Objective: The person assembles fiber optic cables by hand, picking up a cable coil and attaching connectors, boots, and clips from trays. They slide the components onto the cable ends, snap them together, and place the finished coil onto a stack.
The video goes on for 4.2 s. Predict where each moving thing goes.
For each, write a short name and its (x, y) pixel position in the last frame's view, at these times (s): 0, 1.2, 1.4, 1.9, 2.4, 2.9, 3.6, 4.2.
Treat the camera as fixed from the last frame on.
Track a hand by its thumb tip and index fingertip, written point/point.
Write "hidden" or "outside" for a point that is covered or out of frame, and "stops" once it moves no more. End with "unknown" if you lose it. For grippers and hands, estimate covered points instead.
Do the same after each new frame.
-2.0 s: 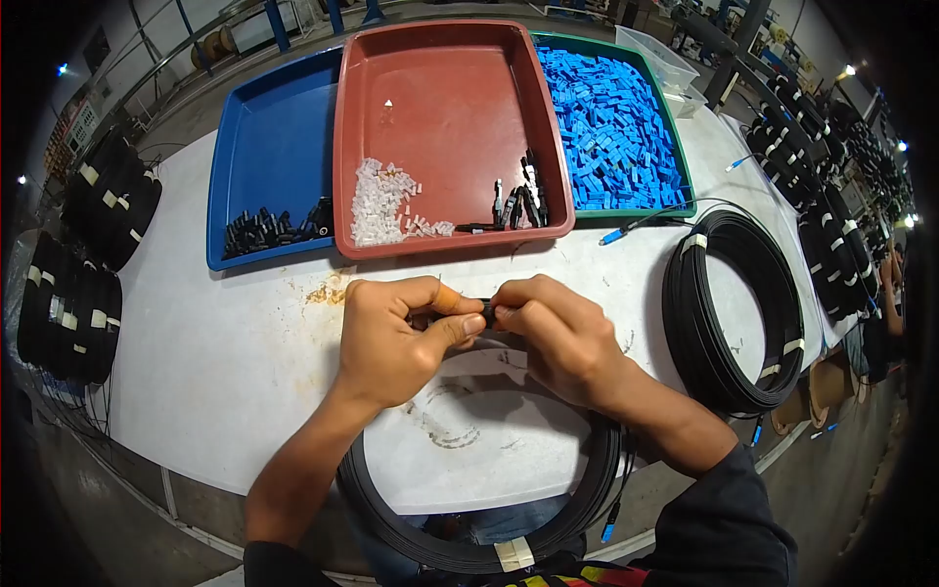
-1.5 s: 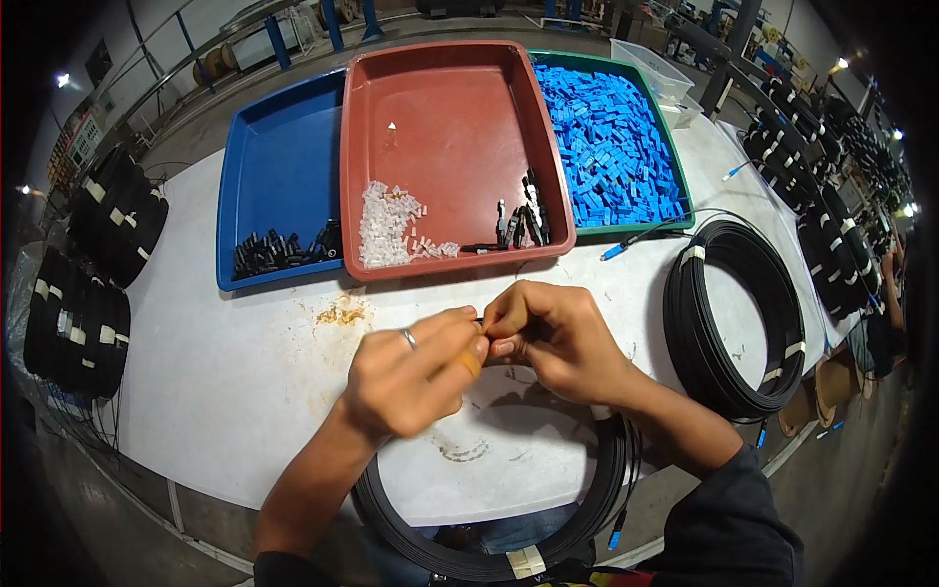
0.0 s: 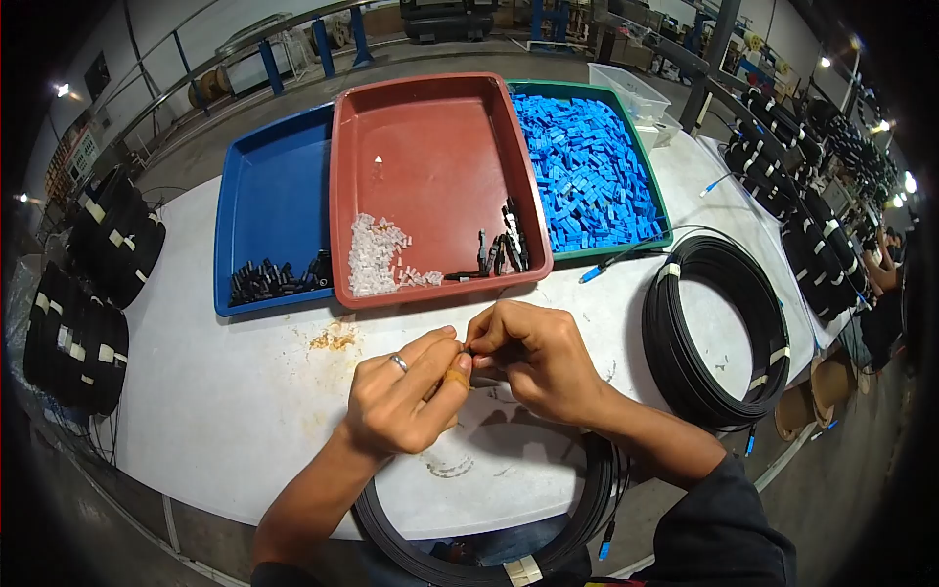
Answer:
black cable coil with blue connectors: (489, 481) (433, 473) (303, 468) (451, 514) (460, 496) (467, 477) (477, 474) (492, 459)
left hand: (456, 359)/(447, 372) outside/(307, 525) outside/(202, 510) (429, 581)/outside (453, 562)/outside outside/(368, 548) (387, 425)/(372, 356) (382, 487)/(358, 429)
right hand: (494, 358)/(486, 346) (479, 342)/(461, 282) (426, 290)/(432, 163) (534, 410)/(542, 358) (657, 431)/(565, 406) (505, 431)/(490, 340) (538, 428)/(542, 340) (594, 478)/(612, 408)

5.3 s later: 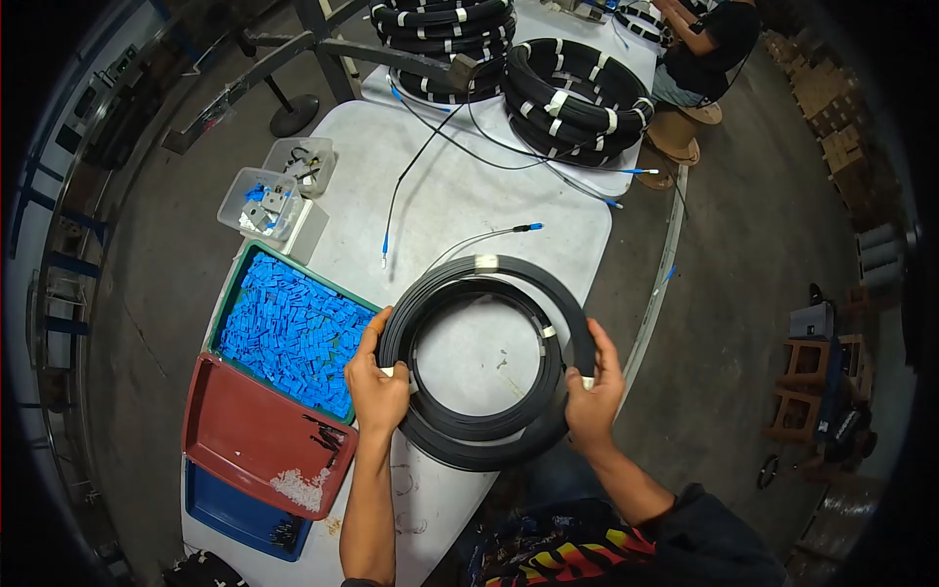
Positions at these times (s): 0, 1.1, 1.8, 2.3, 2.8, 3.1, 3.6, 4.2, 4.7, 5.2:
black cable coil with blue connectors: (487, 361) (476, 356) (476, 358) (475, 310) (452, 248) (420, 219) (384, 196) stops
small stack of black cable coils: (478, 357) (478, 357) (477, 363) (475, 319) (454, 260) (424, 231) (390, 208) stops
left hand: (398, 367)/(389, 309) (407, 355)/(391, 316) (404, 403)/(413, 376) (404, 350)/(404, 328) (405, 307)/(391, 289) (375, 274)/(367, 261) (332, 250)/(340, 240) (330, 245)/(327, 239) (325, 246)/(333, 238) (320, 246)/(327, 236)
right hand: (572, 371)/(591, 322) (547, 366)/(564, 324) (534, 398)/(559, 353) (542, 342)/(551, 317) (518, 270)/(522, 237) (485, 231)/(488, 201) (441, 199)/(444, 173) stops

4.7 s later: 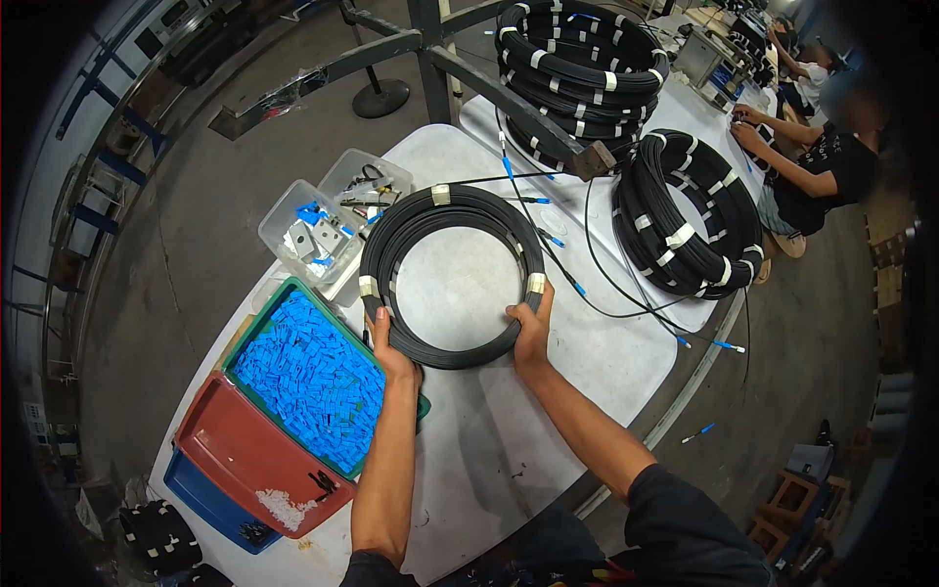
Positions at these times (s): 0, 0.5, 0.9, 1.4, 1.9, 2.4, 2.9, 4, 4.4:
black cable coil with bare ends: hidden hidden hidden hidden (144, 585) (143, 571) (150, 574) outside outside
left hand: (374, 309)/(385, 294) (369, 311)/(379, 292) (375, 458)/(373, 406) (327, 583)/(318, 574) outside (148, 573)/(158, 578) outside outside outside
right hand: (513, 308)/(533, 271) (510, 304)/(532, 272) (530, 393)/(549, 364) (368, 560)/(360, 546) (200, 577)/(199, 565) (135, 534)/(132, 506) (147, 541)/(132, 519) (412, 585)/(412, 554) (355, 562)/(348, 548)

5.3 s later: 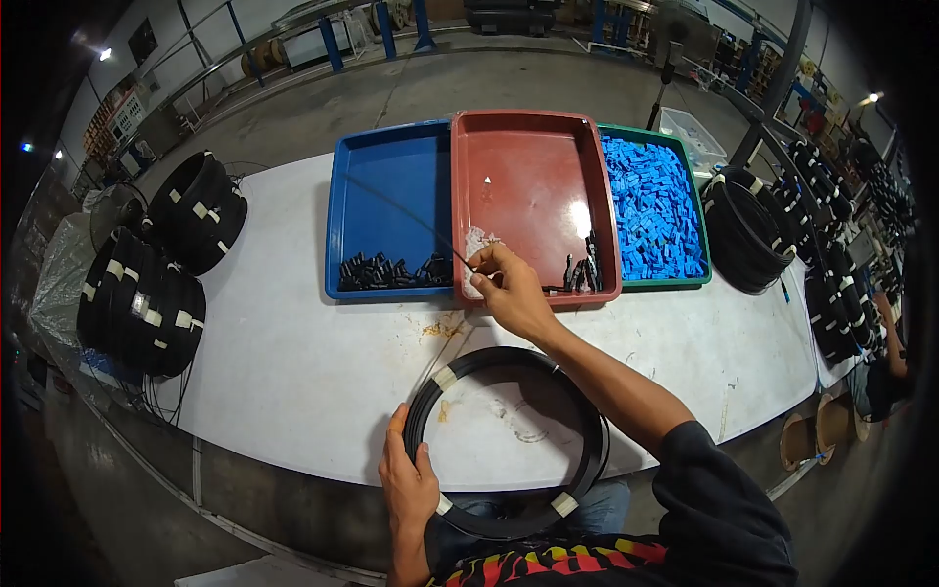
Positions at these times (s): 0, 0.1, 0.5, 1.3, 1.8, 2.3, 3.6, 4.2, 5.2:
black cable coil with bare ends: (505, 442) (506, 447) (509, 461) (528, 436) (533, 443) (500, 400) (477, 373) (522, 400) (535, 411)
small black connector boot: hidden hidden hidden hidden hidden hidden (373, 259) (493, 279) (521, 308)
left hand: (418, 447)/(399, 409) (419, 445)/(404, 405) (452, 401)/(468, 373) (524, 380)/(529, 380) (529, 380)/(542, 379) (373, 311)/(375, 302) (371, 263)/(370, 251) (495, 289)/(486, 276) (517, 313)/(515, 299)
right hand: (475, 274)/(475, 262) (460, 279)/(459, 271) (436, 298)/(435, 287) (558, 285)/(558, 282) (531, 296)/(534, 294) (505, 331)/(506, 327) (506, 331)/(505, 327) (533, 314)/(535, 310) (547, 316)/(550, 313)

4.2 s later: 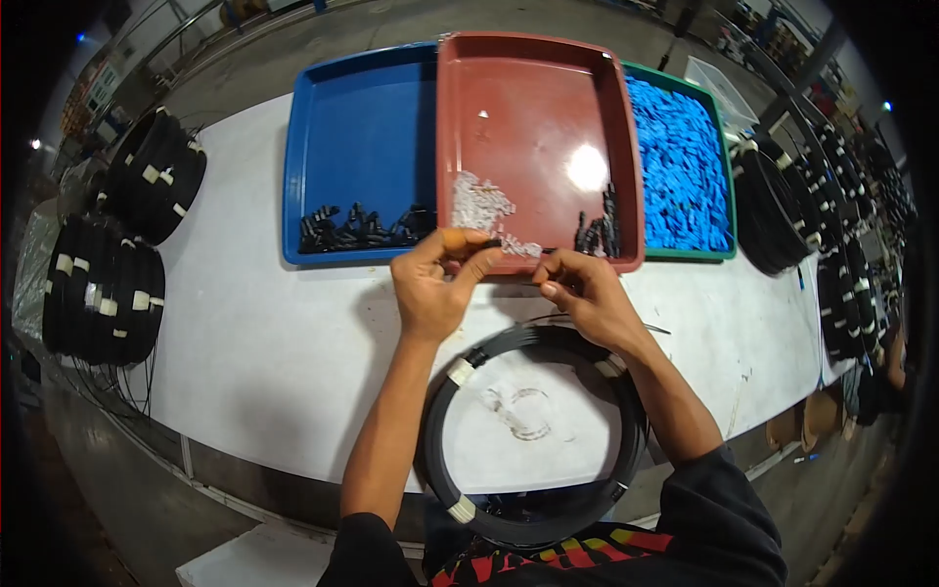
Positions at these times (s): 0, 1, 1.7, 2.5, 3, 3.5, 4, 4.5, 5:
black cable coil with bare ends: (533, 434) (534, 430) (516, 420) (515, 417) (526, 430) (547, 434) (555, 428) stops
small black connector boot: (490, 244) (526, 282) hidden hidden hidden hidden hidden hidden hidden
small black connector boot: hidden hidden hidden hidden (398, 203) (545, 274) (551, 293) (550, 306) (547, 302)
left hand: (493, 256)/(482, 239) (520, 289)/(519, 271) (334, 213)/(352, 194) (353, 221)/(363, 207) (412, 210)/(405, 204) (542, 280)/(546, 267) (547, 299)/(551, 288) (540, 310)/(553, 304) (539, 305)/(548, 298)
right hand: (540, 289)/(543, 284) (558, 291)/(561, 288) (538, 307)/(536, 298) (540, 306)/(538, 299) (546, 301)/(551, 296) (582, 281)/(587, 283) (587, 302)/(593, 298) (581, 305)/(590, 302) (579, 311)/(588, 306)

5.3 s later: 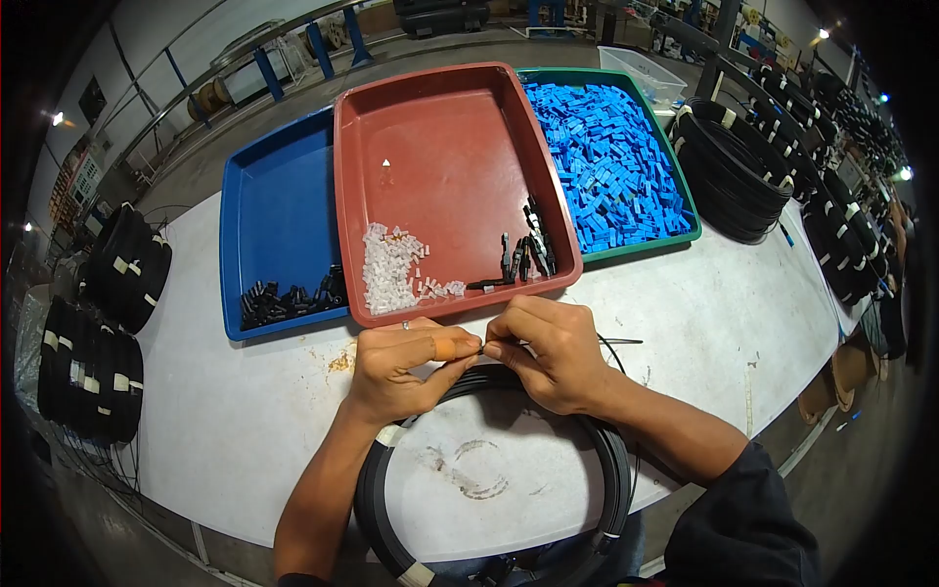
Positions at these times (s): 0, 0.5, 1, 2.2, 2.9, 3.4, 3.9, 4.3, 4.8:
black cable coil with bare ends: (491, 480) (491, 481) (493, 482) (503, 453) (500, 439) (501, 438) (499, 478) (491, 496) (484, 493)
black fiber connector body: hidden hidden hidden hidden hidden hidden (444, 295) (436, 336) (437, 358)
left hand: (468, 357)/(471, 341) (461, 352)/(457, 344) (464, 364)/(459, 366) (510, 257)/(513, 252) (517, 238)/(505, 228) (522, 233)/(519, 226) (442, 307)/(441, 265) (433, 349)/(435, 319) (441, 365)/(430, 344)
right hand: (494, 344)/(503, 338) (491, 346)/(486, 330) (492, 369)/(480, 355) (488, 379)/(483, 367) (488, 374)/(483, 360) (489, 374)/(484, 359) (490, 372)/(481, 361) (488, 369)/(473, 361) (492, 356)/(477, 342)

